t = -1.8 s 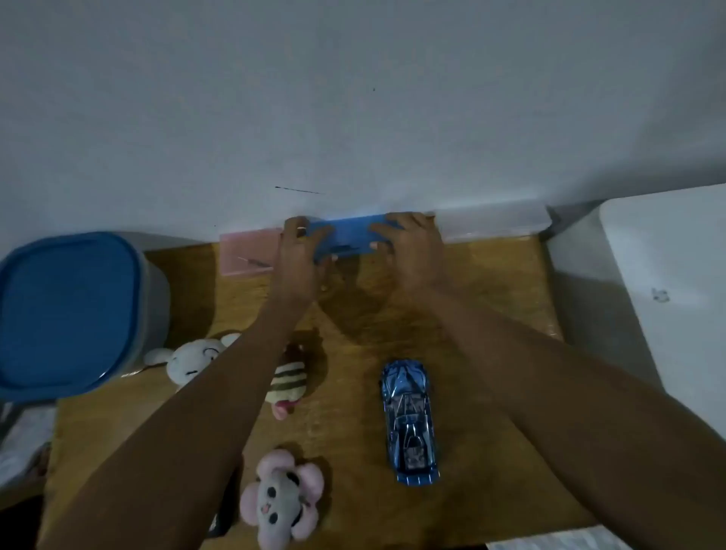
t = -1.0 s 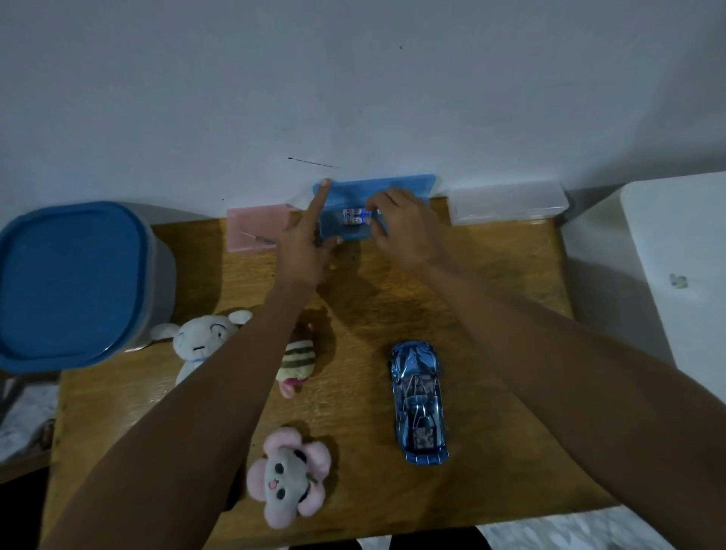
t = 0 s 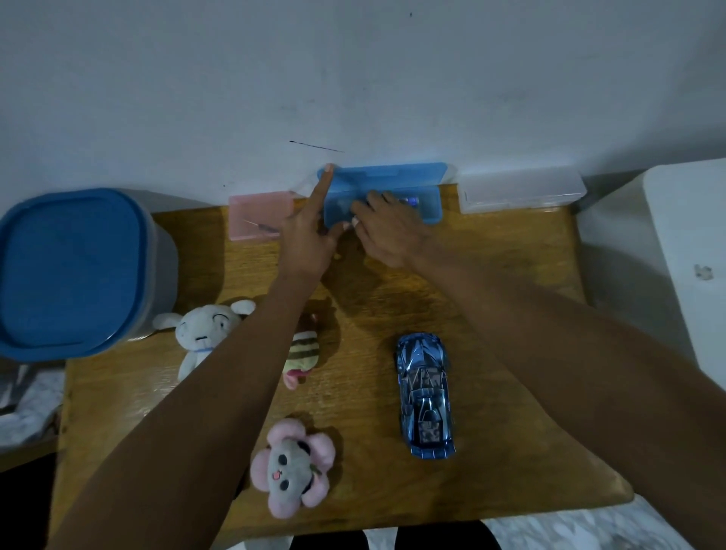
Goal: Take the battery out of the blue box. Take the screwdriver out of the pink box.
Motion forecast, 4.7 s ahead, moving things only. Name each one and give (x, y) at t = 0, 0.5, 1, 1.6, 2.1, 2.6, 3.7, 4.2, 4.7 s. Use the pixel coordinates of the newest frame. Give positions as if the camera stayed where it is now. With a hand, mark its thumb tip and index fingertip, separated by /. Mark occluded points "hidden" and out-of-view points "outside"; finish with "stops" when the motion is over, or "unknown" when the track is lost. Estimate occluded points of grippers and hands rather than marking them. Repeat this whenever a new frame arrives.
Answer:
bunch of blue-and-white batteries: (406, 202) (400, 200) (395, 197) (395, 206) (398, 219) (402, 234) (411, 245) stops
left hand: (344, 223)/(320, 165) (343, 224)/(320, 166) (344, 223)/(320, 167) (343, 224)/(319, 166) (343, 226)/(322, 167) (341, 224)/(319, 168) (341, 224)/(328, 181) (350, 221)/(333, 200) (276, 212)/(266, 192)
right hand: (356, 221)/(360, 211) (397, 205)/(393, 198) (395, 208)/(404, 195) (393, 209)/(399, 195) (389, 224)/(398, 208) (390, 253)/(398, 236) (427, 194)/(431, 185) (422, 212)/(430, 194) (355, 200)/(351, 180)

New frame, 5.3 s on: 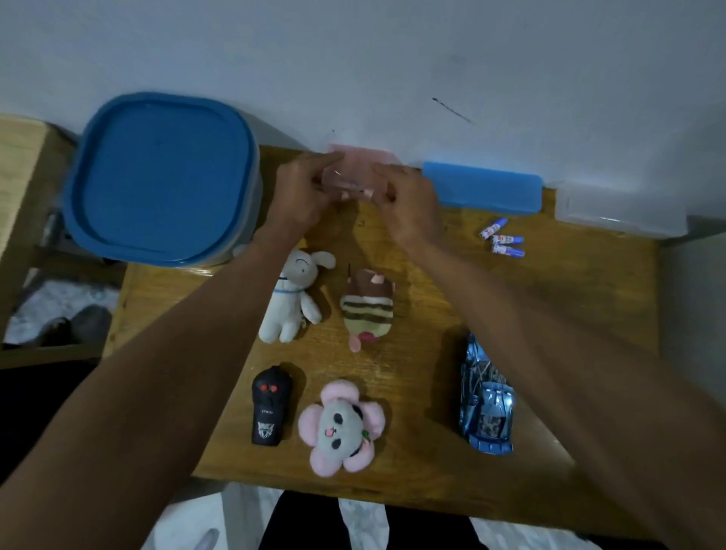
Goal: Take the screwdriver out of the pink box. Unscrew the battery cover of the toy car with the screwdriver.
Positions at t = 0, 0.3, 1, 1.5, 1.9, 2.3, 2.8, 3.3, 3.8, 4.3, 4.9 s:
shiny blue toy car: (485, 397) (485, 397) (485, 397) (485, 397) (485, 397) (485, 397) (485, 397) (485, 397) (485, 397) (490, 382) (515, 350)
small black-handled screwdriver: (349, 185) (349, 185) (349, 185) (358, 185) (393, 152) (386, 187) (384, 197) (479, 223) (609, 355) (622, 356) (666, 353)
left hand: (341, 189)/(335, 156) (343, 185)/(329, 132) (344, 192)/(321, 118) (344, 190)/(322, 117) (343, 177)/(314, 115) (344, 188)/(334, 159) (346, 201)/(337, 168) (433, 239)/(429, 196) (554, 420)/(526, 328) (520, 398)/(520, 328) (538, 337)/(564, 322)
right hand: (374, 190)/(374, 163) (376, 157)/(384, 153) (373, 182)/(374, 176) (365, 184)/(362, 185) (396, 162)/(395, 135) (397, 192)/(389, 178) (398, 204)/(387, 188) (493, 236)/(484, 228) (619, 382)/(610, 369) (639, 383)/(632, 369) (662, 357)/(671, 342)

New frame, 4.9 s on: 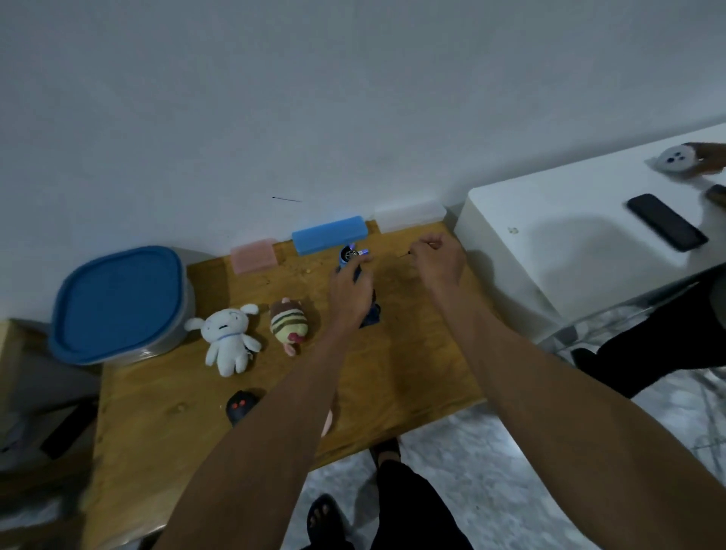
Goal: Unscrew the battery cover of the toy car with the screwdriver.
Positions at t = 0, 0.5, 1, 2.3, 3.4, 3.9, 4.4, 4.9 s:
shiny blue toy car: (360, 284) (356, 297) (354, 292) (352, 296) (355, 294) (354, 288) stops
small black-handled screwdriver: (417, 248) (389, 247) (375, 247) (363, 247) (360, 239) (358, 235) (362, 236) (355, 232)
left hand: (364, 270)/(374, 259) (361, 292)/(361, 273) (361, 291)/(350, 268) (359, 295)/(343, 273) (365, 297)/(346, 271) (364, 291)/(344, 266) (366, 292)/(345, 267) (368, 286)/(346, 263)
right hand: (410, 248)/(412, 241) (389, 248)/(396, 238) (375, 248)/(382, 242) (363, 250)/(369, 245) (362, 241)/(363, 232) (359, 235)/(363, 226) (365, 236)/(363, 221) (356, 232)/(361, 219)

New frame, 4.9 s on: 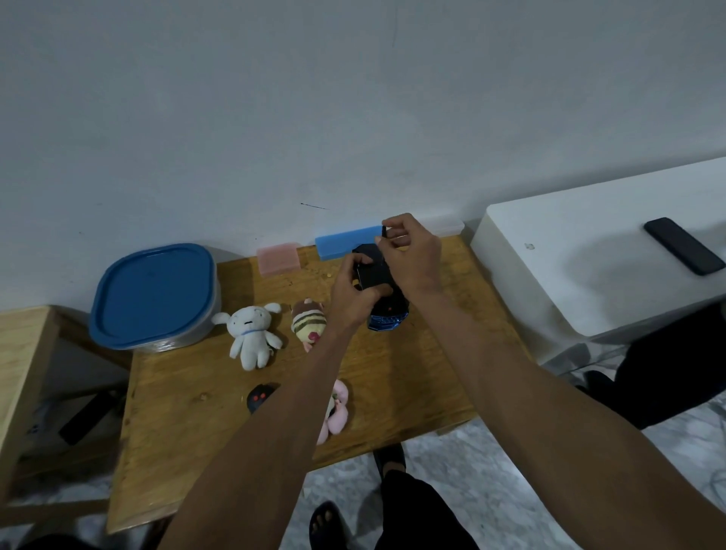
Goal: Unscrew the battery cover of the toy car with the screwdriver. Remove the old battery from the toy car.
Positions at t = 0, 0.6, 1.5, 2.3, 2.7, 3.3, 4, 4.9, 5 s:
shiny blue toy car: (380, 288) (384, 288) (380, 298) (383, 276) (371, 274) (367, 285) (368, 276) (374, 269) (374, 270)
small black-handled screwdriver: (383, 236) (396, 237) (423, 314) (423, 328) stops
black battery cover: (375, 276) (375, 276) (375, 276) (383, 268) (389, 253) (398, 334) stops
left hand: (390, 289)/(370, 266) (394, 293)/(376, 269) (389, 309)/(373, 283) (394, 290)/(379, 257) (383, 287)/(368, 248) (376, 303)/(360, 261) (377, 295)/(363, 255) (391, 300)/(369, 246) (391, 302)/(368, 249)
right hand: (382, 237)/(387, 225) (396, 239)/(397, 223) (424, 323)/(421, 320) (386, 259)/(384, 255) (401, 242)/(398, 241) (402, 325)/(401, 322) (387, 256)/(389, 259) (382, 254)/(385, 258) (379, 256)/(384, 262)

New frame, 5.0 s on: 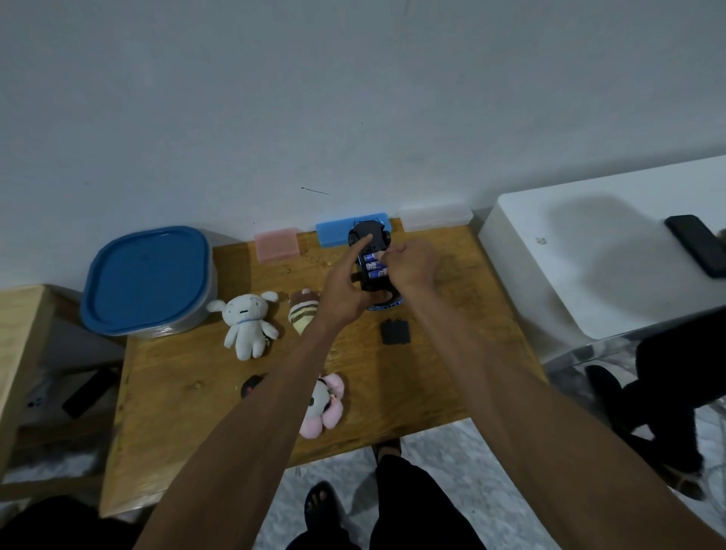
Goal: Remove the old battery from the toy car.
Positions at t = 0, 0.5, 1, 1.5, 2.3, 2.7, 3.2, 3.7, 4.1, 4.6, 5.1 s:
shiny blue toy car: (374, 264) (376, 256) (373, 256) (367, 258) (370, 260) (370, 255) (365, 252) (358, 253) (361, 255) (367, 261) (371, 279)
blue-and-white AA battery: (372, 256) (379, 245) (388, 229) hidden hidden hidden hidden hidden hidden hidden hidden
blue-and-white AA battery: (375, 265) (375, 265) (375, 265) (356, 257) (359, 260) (365, 238) hidden hidden hidden hidden hidden
blue-and-white AA battery: (378, 273) (378, 273) (378, 273) (378, 273) (378, 273) (378, 273) (378, 273) (354, 264) (359, 262) (382, 252) (428, 250)
left hand: (391, 298)/(370, 241) (393, 287)/(373, 231) (382, 291)/(366, 231) (376, 291)/(363, 233) (377, 295)/(363, 234) (378, 291)/(361, 227) (375, 289)/(356, 226) (373, 287)/(350, 228) (375, 286)/(353, 230) (380, 290)/(359, 235) (377, 306)/(360, 251)
right hand: (381, 249)/(386, 255) (387, 242)/(393, 241) (388, 232)/(389, 224) (360, 260)/(364, 254) (359, 260)/(362, 260) (373, 234)/(373, 234) (375, 249)/(388, 261) (372, 252)/(376, 257) (371, 249)/(380, 254) (382, 243)/(387, 235) (415, 237)/(413, 257)

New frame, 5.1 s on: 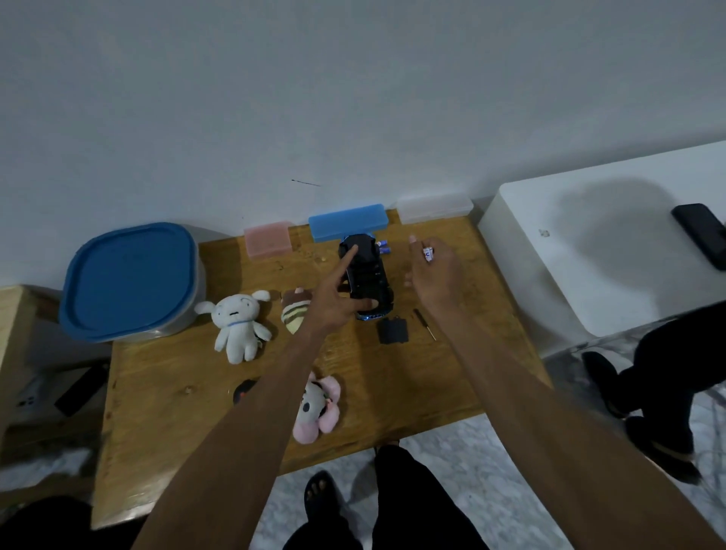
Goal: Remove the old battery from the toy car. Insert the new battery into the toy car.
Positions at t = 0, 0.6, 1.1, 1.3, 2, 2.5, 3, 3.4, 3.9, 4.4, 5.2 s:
shiny blue toy car: (366, 277) (363, 296) (357, 279) stops
blue-and-white AA battery: (428, 254) (425, 277) (447, 279) (450, 262) (458, 217) (461, 194) (453, 198) (447, 201) (439, 206) hidden hidden
left hand: (374, 307)/(355, 249) (369, 322)/(352, 274) (402, 256)/(380, 227) (425, 235)/(414, 214) (414, 224)/(412, 203) (413, 223)/(397, 190) (408, 224)/(398, 187) (409, 223)/(398, 187) (408, 223)/(397, 186) (410, 221)/(409, 199) (414, 217)/(406, 201)
right hand: (413, 235)/(411, 256) (411, 262)/(409, 265) (437, 234)/(433, 249) (444, 223)/(446, 230) (446, 211)/(448, 196) (446, 185)/(462, 182) (417, 199)/(429, 202) (424, 199)/(430, 204) (435, 187)/(439, 177) (439, 211)/(440, 206) (437, 199)/(442, 191)

